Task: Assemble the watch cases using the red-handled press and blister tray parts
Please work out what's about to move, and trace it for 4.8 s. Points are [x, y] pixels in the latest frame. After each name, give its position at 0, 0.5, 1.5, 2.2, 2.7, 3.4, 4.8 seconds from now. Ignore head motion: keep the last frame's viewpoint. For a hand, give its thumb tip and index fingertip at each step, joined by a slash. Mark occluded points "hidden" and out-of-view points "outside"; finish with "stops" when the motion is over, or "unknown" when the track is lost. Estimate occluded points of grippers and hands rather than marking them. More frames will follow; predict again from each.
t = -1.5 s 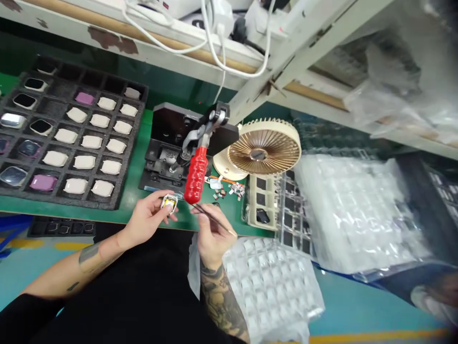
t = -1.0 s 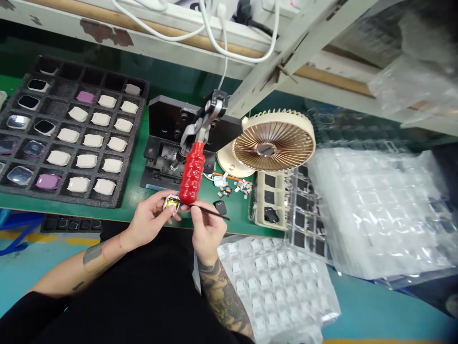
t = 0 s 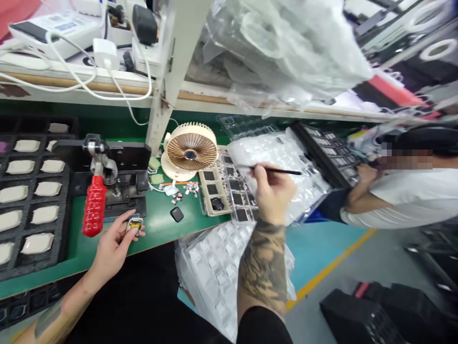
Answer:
black tweezers: [276, 170] [157, 214] [151, 212] stops
watch case with yellow insert: [135, 225] [129, 226] [140, 227] [139, 224] [134, 221] [145, 233] [138, 229]
left hand: [135, 228]/[134, 212] [134, 227]/[134, 222] [144, 231]/[143, 222] [142, 227]/[141, 219] [136, 222]/[135, 216] [150, 235]/[148, 239] [144, 232]/[140, 219]
right hand: [257, 170]/[256, 171] [162, 220]/[154, 212] [223, 204]/[224, 197] [210, 159]/[213, 158] [212, 158]/[214, 158] [153, 228]/[151, 227] [204, 248]/[206, 238]

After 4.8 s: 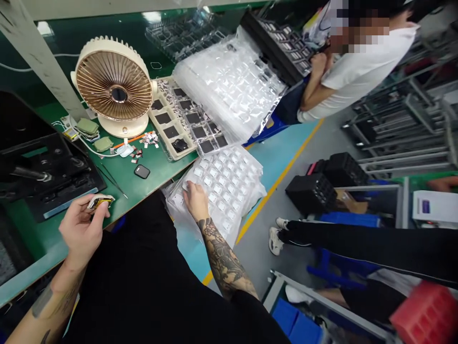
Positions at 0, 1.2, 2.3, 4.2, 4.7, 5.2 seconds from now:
watch case with yellow insert: [100, 203] [77, 208] [53, 225] hidden hidden hidden
white watch back cover: [186, 186] [76, 207] [52, 224] hidden hidden hidden
left hand: [108, 202]/[98, 193] [75, 209]/[76, 196] [60, 229]/[58, 219] outside outside outside
right hand: [187, 192]/[187, 183] [92, 209]/[79, 195] unknown

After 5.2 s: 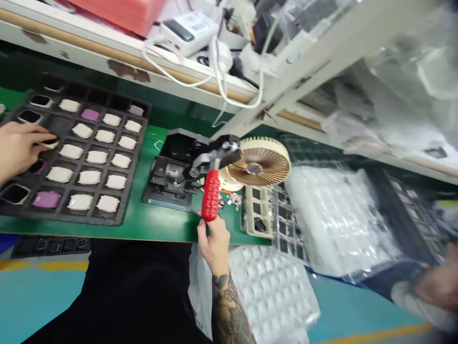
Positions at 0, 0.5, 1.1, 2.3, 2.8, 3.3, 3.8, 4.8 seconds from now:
black tweezers: [204, 219] [216, 226] [214, 231] [210, 235] [219, 229] [353, 252] [208, 215] [205, 210]
watch case with yellow insert: [49, 142] [123, 196] [182, 219] [179, 215] [176, 213] [181, 217] [184, 218] [182, 215]
left hand: [44, 142]/[52, 136] [119, 188]/[121, 177] [184, 214]/[182, 209] [188, 220]/[181, 211] [185, 216]/[179, 205] [187, 217]/[180, 207] [186, 220]/[182, 215] [185, 219]/[182, 212]
right hand: [203, 220]/[197, 211] [209, 222]/[209, 215] [204, 232]/[209, 224] [193, 227]/[192, 222] [206, 226]/[205, 218] [324, 238]/[310, 241] [205, 220]/[201, 210] [266, 226]/[264, 221]

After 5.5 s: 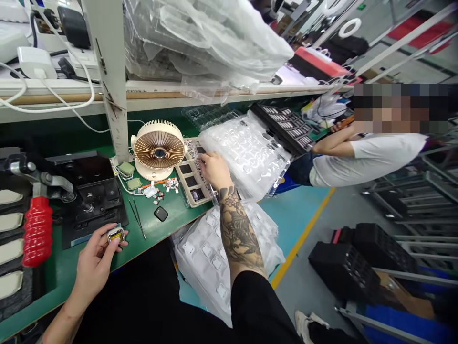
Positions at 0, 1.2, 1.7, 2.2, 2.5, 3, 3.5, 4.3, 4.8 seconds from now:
watch case with yellow insert: [116, 235] [118, 235] [117, 236] [123, 238] [123, 238] [128, 241] [119, 240] [117, 236] [116, 236]
white watch back cover: hidden hidden hidden hidden hidden hidden hidden [207, 249] [166, 231]
left hand: [118, 238]/[114, 225] [118, 238]/[115, 224] [119, 239]/[116, 229] [130, 238]/[131, 239] [130, 238]/[128, 244] [133, 241]/[130, 248] [127, 237]/[120, 248] [125, 238]/[118, 227] [118, 238]/[115, 225]
right hand: [201, 164]/[196, 161] [193, 149]/[192, 152] [202, 156]/[198, 151] [129, 233]/[127, 233] [130, 231]/[127, 231] [132, 234]/[132, 235] [126, 246]/[122, 231] [206, 255]/[207, 245] [171, 237]/[174, 231]

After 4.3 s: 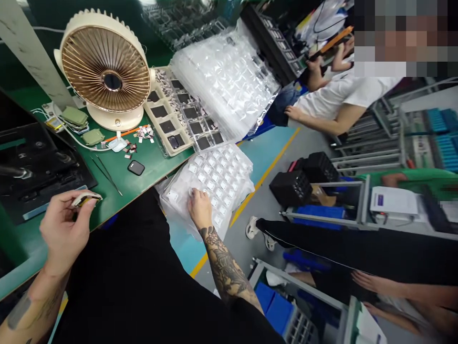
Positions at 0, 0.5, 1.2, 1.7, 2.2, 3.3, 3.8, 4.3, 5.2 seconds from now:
watch case with yellow insert: hidden hidden hidden hidden hidden [80, 191] outside hidden hidden
watch case with yellow insert: [86, 200] [83, 200] [58, 205] [54, 209] [42, 222] hidden hidden hidden hidden
white watch back cover: hidden hidden hidden hidden hidden [80, 191] outside hidden hidden
white watch back cover: [192, 192] [143, 183] [57, 204] [54, 209] [41, 221] hidden hidden hidden hidden
left hand: [97, 199]/[84, 190] [84, 201]/[80, 189] [49, 210]/[53, 192] [47, 215]/[53, 199] [52, 230]/[44, 220] [47, 193]/[62, 183] outside outside outside
right hand: [192, 197]/[192, 189] [150, 188]/[152, 182] [72, 207]/[59, 191] [61, 198]/[52, 189] unknown

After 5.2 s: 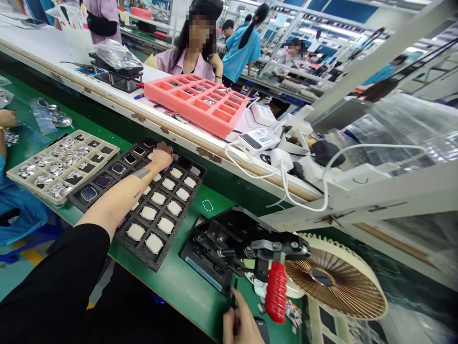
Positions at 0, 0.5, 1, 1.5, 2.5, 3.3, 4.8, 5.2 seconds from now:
black tweezers: [234, 298] outside outside outside outside outside [279, 329] [279, 329]
watch case with yellow insert: hidden hidden hidden [220, 307] [219, 295] [220, 306] [221, 301] [232, 324]
left hand: [173, 155]/[172, 153] [152, 143]/[148, 145] unknown
right hand: [227, 304]/[230, 287] [244, 332]/[243, 320] outside/[274, 343] [239, 336]/[251, 329] outside [254, 336]/[252, 315] outside [243, 334]/[244, 329]

